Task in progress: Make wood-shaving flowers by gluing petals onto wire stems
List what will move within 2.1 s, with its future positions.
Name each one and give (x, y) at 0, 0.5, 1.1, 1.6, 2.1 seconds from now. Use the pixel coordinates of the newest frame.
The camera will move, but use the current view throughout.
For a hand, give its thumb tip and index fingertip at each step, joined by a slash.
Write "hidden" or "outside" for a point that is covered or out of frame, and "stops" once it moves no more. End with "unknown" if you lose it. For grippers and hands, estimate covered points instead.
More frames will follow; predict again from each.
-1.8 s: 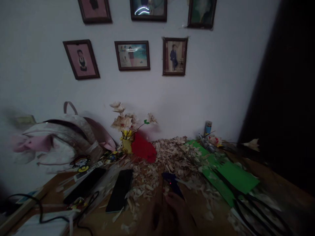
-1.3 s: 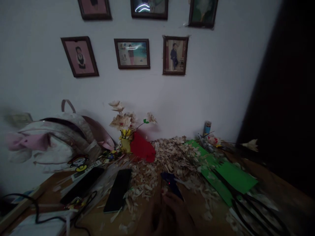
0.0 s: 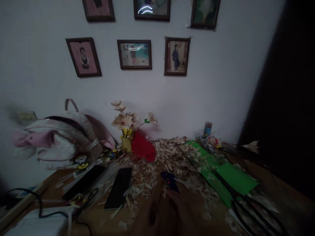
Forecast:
thin dark wire stem: (160, 196) (160, 196) (159, 194) (154, 187) (160, 190)
left hand: (162, 210)/(164, 195) (162, 211)/(164, 197) (161, 203)/(159, 195) (159, 201)/(156, 201) (166, 211)/(165, 199)
right hand: (170, 195)/(167, 191) (168, 191)/(165, 194) (170, 190)/(165, 191) (162, 198)/(161, 199) (163, 194)/(164, 197)

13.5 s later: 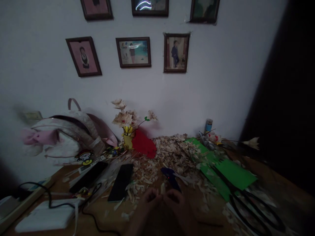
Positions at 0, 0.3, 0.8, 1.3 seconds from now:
left hand: (163, 195)/(156, 199) (160, 193)/(155, 191) (156, 191)/(155, 200) (163, 198)/(158, 200)

